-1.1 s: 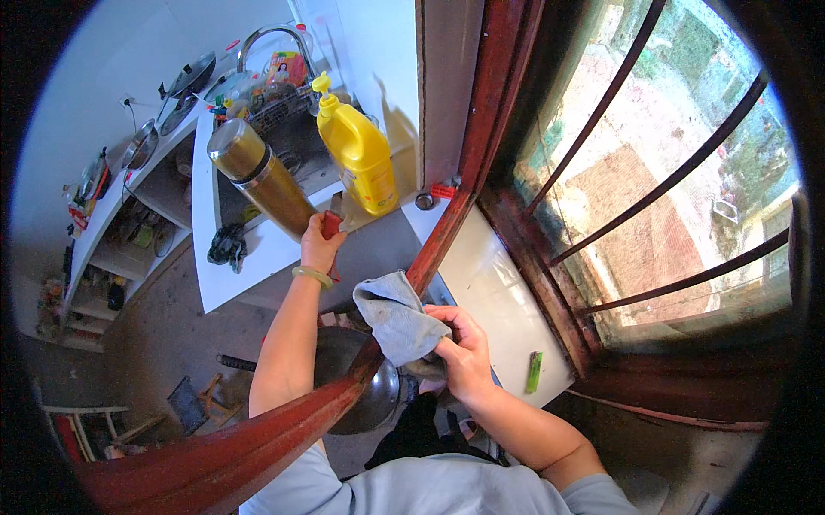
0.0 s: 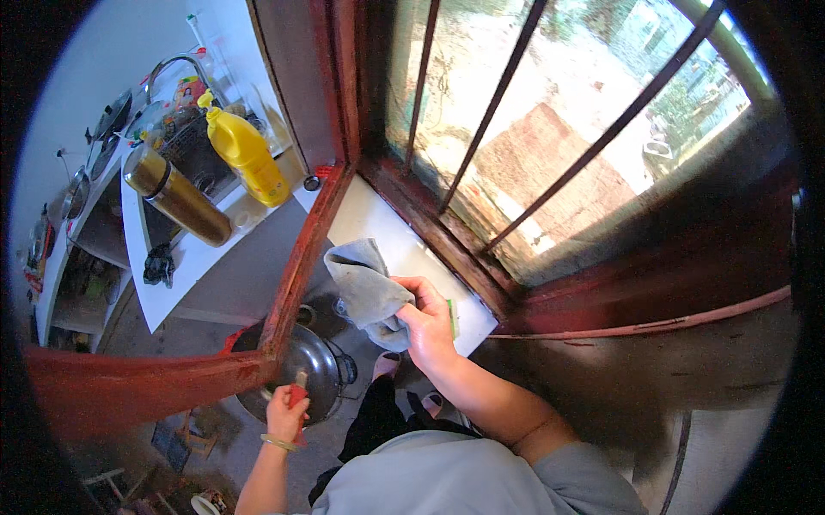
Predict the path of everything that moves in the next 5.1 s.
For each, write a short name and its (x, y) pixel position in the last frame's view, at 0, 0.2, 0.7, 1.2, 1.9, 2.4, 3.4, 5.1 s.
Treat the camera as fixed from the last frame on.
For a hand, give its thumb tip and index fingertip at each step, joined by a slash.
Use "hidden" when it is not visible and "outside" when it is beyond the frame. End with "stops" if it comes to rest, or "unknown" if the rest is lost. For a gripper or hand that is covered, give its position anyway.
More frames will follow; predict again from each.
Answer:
grey cleaning cloth: (367, 291) (383, 295) (391, 282) (391, 282) (392, 280) (393, 279) (392, 280) (400, 288)
red utility knife: (297, 397) (323, 377) (364, 224) (355, 202) (353, 181) (366, 191) (364, 237) (445, 343)
left hand: (305, 399)/(296, 387) (336, 382)/(324, 364) (368, 233)/(357, 217) (360, 207)/(349, 194) (353, 191)/(353, 172) (360, 204)/(365, 181) (367, 243)/(364, 227) (407, 334)/(406, 282)
right hand: (390, 301)/(390, 283) (403, 310)/(403, 291) (400, 324)/(395, 296) (393, 334)/(395, 299) (391, 335)/(392, 301) (390, 334)/(391, 302) (395, 329)/(392, 304) (434, 367)/(449, 338)

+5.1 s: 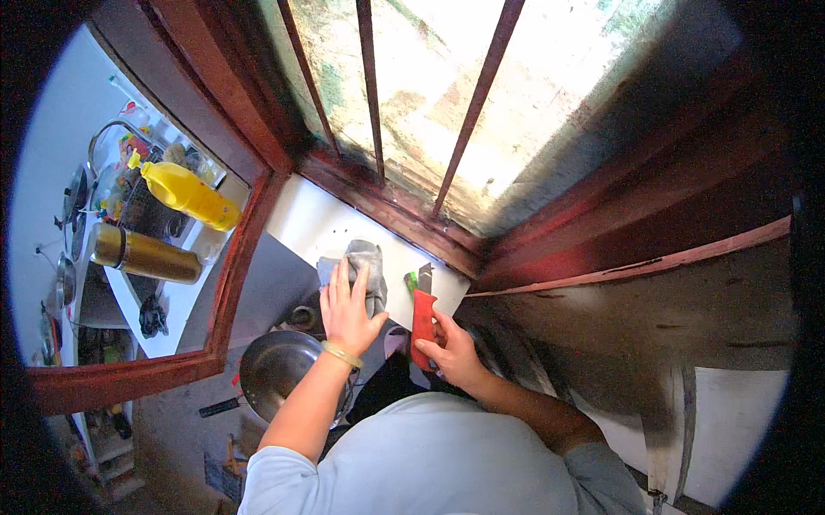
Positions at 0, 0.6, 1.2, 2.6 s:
grey cleaning cloth: (357, 274) (350, 271) (362, 268) (369, 336)
red utility knife: (423, 315) (443, 323) (445, 326) (438, 450)
left hand: (383, 315)/(365, 266) (355, 298)/(349, 263) (386, 298)/(371, 259) (441, 417)/(442, 412)
right hand: (416, 342)/(426, 309) (435, 346)/(447, 316) (438, 352)/(450, 320) (433, 472)/(451, 446)

